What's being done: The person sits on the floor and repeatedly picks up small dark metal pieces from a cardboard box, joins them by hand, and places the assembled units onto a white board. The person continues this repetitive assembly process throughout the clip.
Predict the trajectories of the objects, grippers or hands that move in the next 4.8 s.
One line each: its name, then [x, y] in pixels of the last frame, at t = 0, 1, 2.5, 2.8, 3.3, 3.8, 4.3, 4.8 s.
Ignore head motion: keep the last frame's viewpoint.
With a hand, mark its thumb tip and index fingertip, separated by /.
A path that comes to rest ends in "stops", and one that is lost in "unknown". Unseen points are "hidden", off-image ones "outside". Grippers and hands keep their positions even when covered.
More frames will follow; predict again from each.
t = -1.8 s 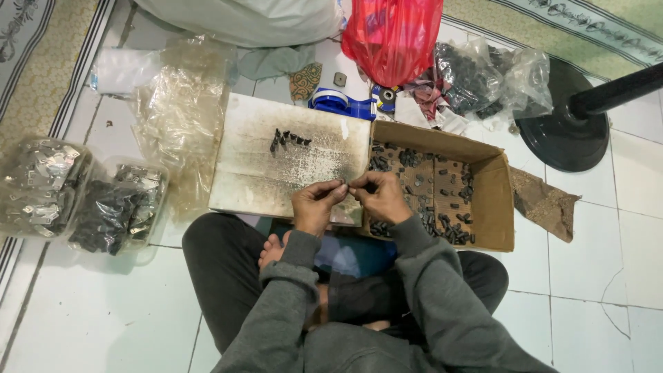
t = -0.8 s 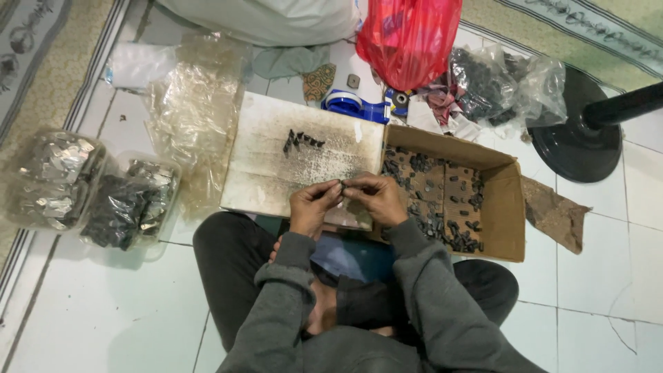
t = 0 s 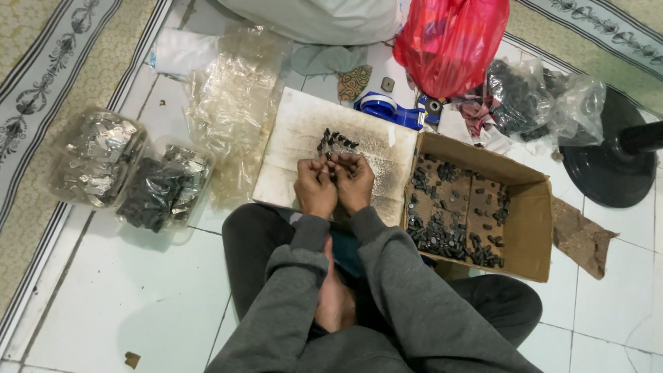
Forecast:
small dark metal piece: hidden hidden hidden hidden [452, 210] [406, 200] [380, 191] [375, 197]
small dark metal piece: hidden hidden [444, 208] [444, 207] [450, 203] [419, 198] [385, 191] [377, 197]
left hand: [322, 169]/[318, 166] [328, 177]/[326, 175] [401, 230]/[399, 230] [412, 231]/[416, 221] [448, 211]/[455, 205] [405, 202]/[403, 195] [380, 195]/[372, 189] [373, 195]/[369, 191]
right hand: [338, 166]/[342, 156] [339, 168]/[344, 160] [440, 208]/[439, 207] [438, 209]/[439, 204] [451, 205]/[454, 202] [419, 202]/[424, 197] [388, 192]/[392, 185] [380, 198]/[377, 191]

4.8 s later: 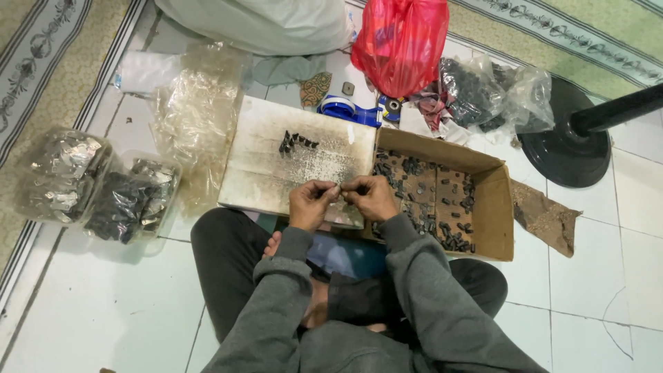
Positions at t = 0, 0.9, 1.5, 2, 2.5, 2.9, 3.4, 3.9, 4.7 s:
small dark metal piece: [340, 190] [335, 185] [289, 163] [284, 157] hidden hidden hidden hidden hidden
small dark metal piece: [342, 190] [337, 185] [291, 162] [285, 157] hidden hidden hidden hidden hidden
left hand: [337, 187]/[333, 184] [334, 185]/[331, 183] [279, 173]/[276, 165] [276, 163]/[272, 159] [322, 200]/[321, 198] [394, 227]/[395, 214] [376, 220]/[374, 208] [381, 228]/[372, 206] [390, 202]/[388, 199]
right hand: [345, 190]/[341, 184] [336, 188]/[337, 180] [295, 173]/[294, 158] [291, 173]/[292, 163] [350, 190]/[354, 179] [411, 220]/[410, 215] [396, 221]/[401, 218] [394, 220]/[395, 215] [393, 217]/[392, 208]

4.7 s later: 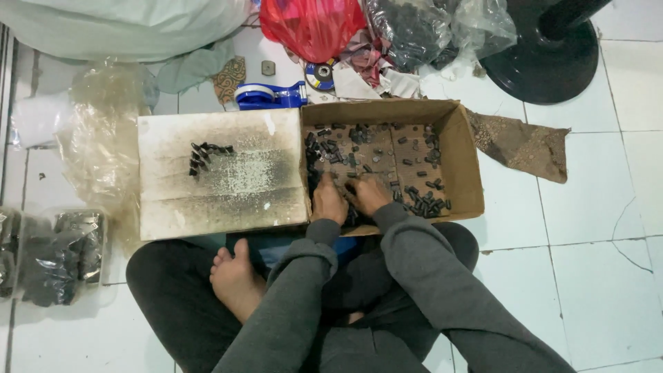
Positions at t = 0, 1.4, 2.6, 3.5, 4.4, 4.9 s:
small dark metal piece: hidden [282, 197] [274, 196] [218, 188] [221, 177] hidden
small dark metal piece: hidden [297, 188] [277, 195] [219, 186] [223, 176] hidden
left hand: [339, 184]/[339, 180] [276, 196]/[277, 195] [270, 193]/[271, 192] [214, 203]/[208, 197] [223, 195]/[218, 193] [253, 241]/[247, 248]
right hand: [350, 197]/[350, 186] [301, 190]/[304, 183] [282, 199]/[278, 192] [227, 192]/[223, 178] [230, 185]/[238, 183] [303, 181]/[311, 175]

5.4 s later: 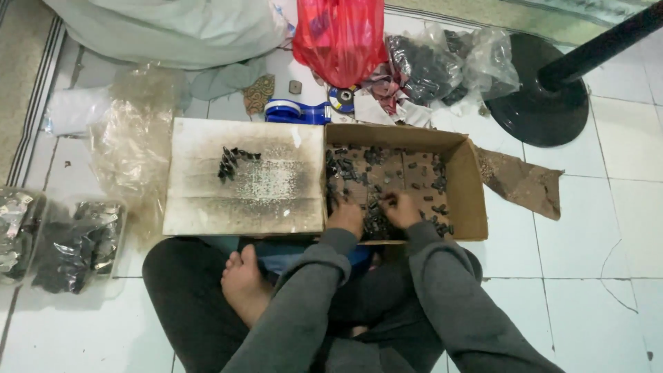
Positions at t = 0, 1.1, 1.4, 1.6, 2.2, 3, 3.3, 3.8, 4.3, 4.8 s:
small dark metal piece: hidden hidden [353, 186] [339, 191] [302, 198] [300, 202] [299, 200] [272, 199] [237, 188] [228, 184]
small dark metal piece: hidden hidden [368, 201] [364, 198] [306, 198] [303, 201] [303, 199] [274, 199] [239, 187] [230, 183]
left hand: [355, 217]/[350, 206] [344, 194]/[330, 193] [349, 187]/[353, 179] [340, 195]/[340, 195] [300, 203]/[298, 199] [297, 204]/[293, 198] [295, 203]/[289, 198] [273, 203]/[263, 200] [234, 203]/[223, 192] [226, 197]/[219, 196]
right hand: [384, 203]/[383, 197] [356, 199]/[355, 189] [368, 203]/[368, 199] [367, 200]/[367, 197] [308, 201]/[312, 193] [308, 204]/[304, 199] [309, 203]/[308, 195] [277, 204]/[278, 197] [247, 194]/[243, 187] [239, 193]/[236, 181]

